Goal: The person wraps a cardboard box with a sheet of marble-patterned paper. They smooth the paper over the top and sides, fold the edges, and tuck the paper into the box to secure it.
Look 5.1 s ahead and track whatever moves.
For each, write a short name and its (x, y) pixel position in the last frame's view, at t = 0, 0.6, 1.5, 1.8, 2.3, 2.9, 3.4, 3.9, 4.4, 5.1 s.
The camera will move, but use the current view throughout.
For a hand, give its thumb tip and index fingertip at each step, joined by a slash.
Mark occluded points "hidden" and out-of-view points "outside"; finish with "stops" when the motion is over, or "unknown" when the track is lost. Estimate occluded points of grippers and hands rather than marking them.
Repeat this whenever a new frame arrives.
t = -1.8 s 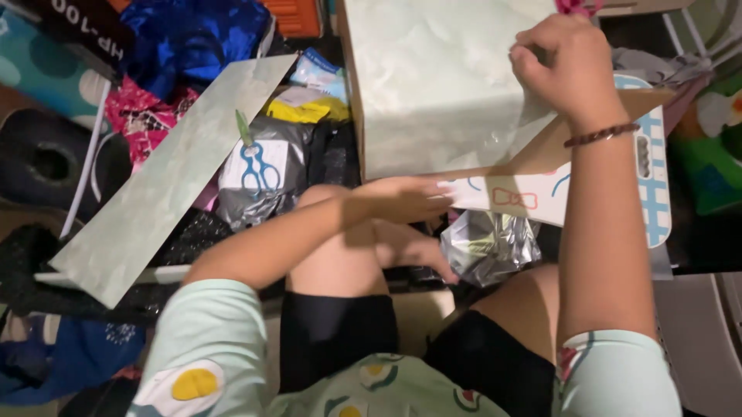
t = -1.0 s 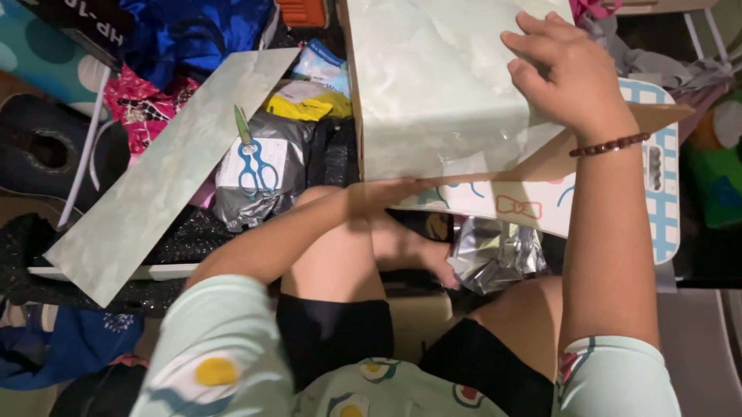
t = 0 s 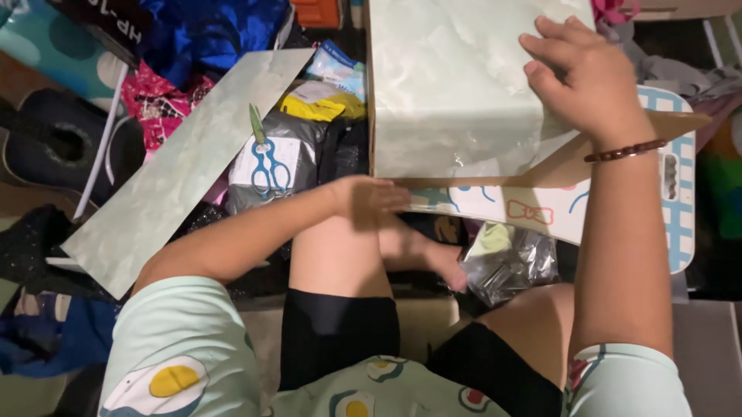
cardboard box partly covered in marble paper: (481, 93) (479, 93) (496, 95) (496, 95) (496, 95) (496, 95) (496, 95) (496, 95) (496, 95) (509, 56)
crumpled silver foil backing: (510, 262) (510, 262) (487, 272) (508, 286) (514, 282) (521, 298) (520, 277) (617, 307) outside outside
left hand: (383, 217)/(406, 201) (366, 77)/(358, 38) (461, 276)/(475, 251) (476, 303)/(487, 257) (478, 273)/(495, 252) (517, 354)/(534, 305) (547, 295)/(542, 279) (625, 319)/(657, 269) (539, 276)/(551, 249) (621, 129)/(641, 79)
right hand: (532, 69)/(528, 45) (601, 142)/(628, 122) (480, 261)/(483, 261) (511, 292)/(511, 262) (499, 277)/(484, 265) (506, 285)/(492, 271) (565, 285)/(527, 256) (646, 290)/(621, 278) outside (709, 215)/(701, 210)

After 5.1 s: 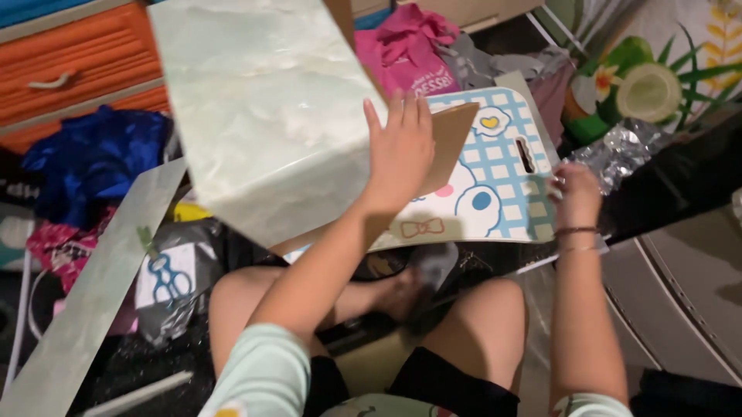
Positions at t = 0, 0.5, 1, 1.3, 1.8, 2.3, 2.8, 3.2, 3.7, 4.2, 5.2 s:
cardboard box partly covered in marble paper: (290, 122) (318, 169) (358, 222) (371, 207) (383, 149) (393, 137) (370, 157) (356, 160) (298, 127) (346, 112) (343, 157)
left hand: (431, 139)/(424, 96) (398, 120)/(379, 106) (315, 222)/(288, 216) (386, 325)/(390, 303) (282, 195)/(259, 169) (279, 183)/(269, 170) (274, 217)/(288, 204) (232, 232)/(248, 208) (250, 228)/(232, 214) (271, 234)/(293, 214) (142, 304)/(120, 287)
right hand: (568, 172)/(561, 169) (495, 174)/(471, 163) (631, 155)/(595, 115) (639, 157)/(595, 148) (517, 132)/(493, 116) (493, 154)/(475, 146) (466, 223)/(460, 208) (399, 286)/(427, 250) (443, 133)/(448, 124) (483, 67)/(473, 62) (203, 285)/(197, 264)

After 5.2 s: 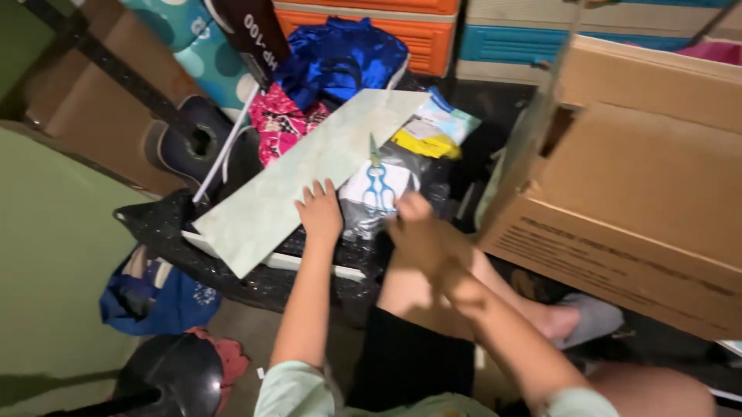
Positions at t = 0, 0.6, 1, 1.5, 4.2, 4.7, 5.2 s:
pale green marble-patterned sheet: (304, 176) (190, 121) (185, 141) (433, 201) outside (696, 261) outside
left hand: (330, 201)/(324, 178) (196, 152)/(184, 121) (154, 281)/(138, 265) (144, 307)/(149, 271) (477, 194)/(499, 168) (486, 233)/(481, 220) (510, 233)/(504, 213)
right hand: (402, 219)/(408, 199) (356, 198)/(368, 176) (334, 183)/(304, 172) (514, 294)/(507, 271) outside outside outside

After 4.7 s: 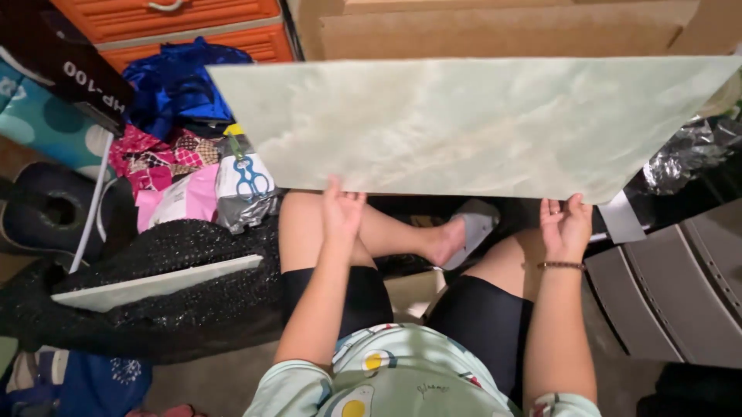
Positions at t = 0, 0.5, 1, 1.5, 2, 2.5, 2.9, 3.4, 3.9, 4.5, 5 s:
cardboard box partly covered in marble paper: (499, 35) (499, 35) (499, 35) (499, 35) (499, 35) (507, 61) (434, 70) (390, 62) (453, 33) (425, 59) (456, 56)
pale green marble-patterned sheet: (458, 127) (503, 142) (505, 127) (496, 132) (485, 129) (486, 141) (458, 155) (432, 184) (495, 197) (500, 202) (473, 155)
left hand: (333, 178)/(331, 171) (356, 172)/(344, 158) (379, 177)/(374, 179) (393, 175)/(390, 171) (372, 170)/(369, 163) (334, 175)/(333, 169) (300, 151)/(296, 150) (289, 121)/(281, 117) (455, 139)/(443, 71) (443, 143)/(454, 121) (437, 150)/(422, 85)
right hand: (581, 191)/(575, 189) (564, 171)/(567, 172) (531, 138)/(544, 135) (572, 99)/(560, 101) unknown

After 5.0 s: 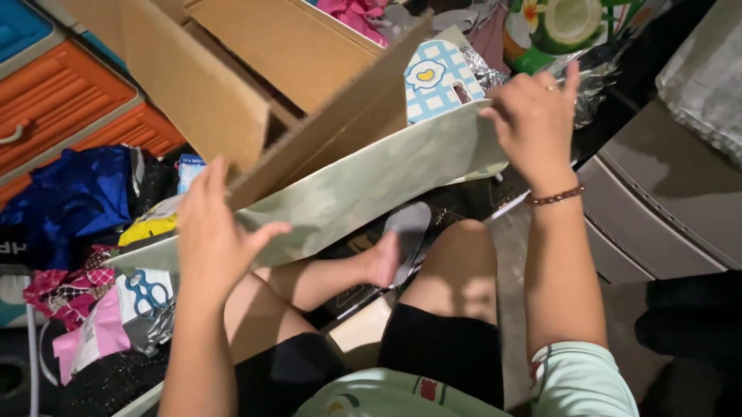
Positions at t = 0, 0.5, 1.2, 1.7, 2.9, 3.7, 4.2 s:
cardboard box partly covered in marble paper: (278, 104) (290, 104) (321, 102) (326, 104) (348, 114) (339, 76) (275, 95)
pale green marble-patterned sheet: (342, 197) (301, 221) (352, 209) (350, 201) (344, 221) (397, 138) (337, 168)
left hand: (286, 224)/(237, 167) (178, 235)/(168, 226) (267, 182)/(269, 171) (277, 174)/(273, 167) (212, 137)/(224, 128) (288, 214)/(272, 207) (279, 207)/(279, 198)
right hand: (482, 113)/(493, 111) (419, 130)/(456, 93) (426, 101)/(436, 87) (433, 89)/(438, 77) (352, 243)/(383, 213) (382, 177)/(425, 147) (297, 110)/(303, 73)

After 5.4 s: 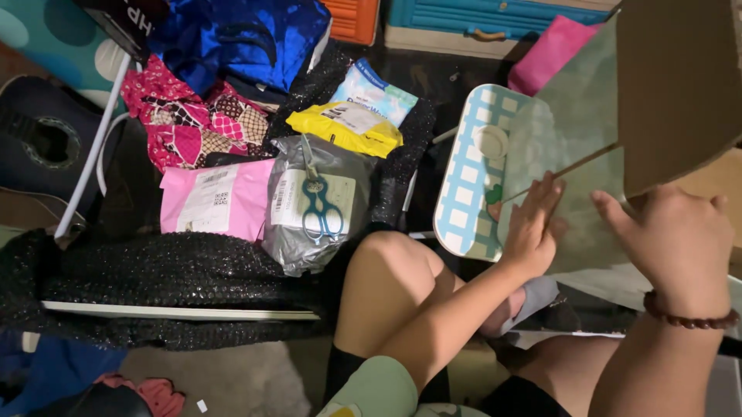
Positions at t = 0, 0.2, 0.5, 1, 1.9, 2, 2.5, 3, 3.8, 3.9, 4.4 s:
cardboard box partly covered in marble paper: (649, 151) (642, 153) (649, 156) (658, 161) (659, 161) (661, 162) (663, 174) (658, 196) (649, 207) (649, 208) (649, 215)
pale green marble-patterned sheet: (620, 272) (616, 273) (610, 288) (607, 301) (608, 302) (607, 298) (624, 314) (648, 340) (641, 340) stops
left hand: (561, 223)/(559, 183) (553, 212)/(558, 178) (549, 206)/(555, 178) (549, 207)/(553, 178) (534, 212)/(529, 186) (536, 208)/(532, 180) (560, 250)/(556, 210) (607, 314)/(578, 261) (586, 303)/(578, 259) (579, 297)/(559, 252) (562, 295)/(535, 262)
right hand: (595, 201)/(639, 220) (593, 204)/(640, 232) (600, 202)/(639, 223) (595, 208)/(638, 214) (599, 202)/(642, 224) (607, 195)/(637, 221) (622, 218)/(642, 233) (674, 278)/(668, 287) (649, 285)/(667, 274) (649, 283)/(667, 275) (650, 286)/(665, 286)

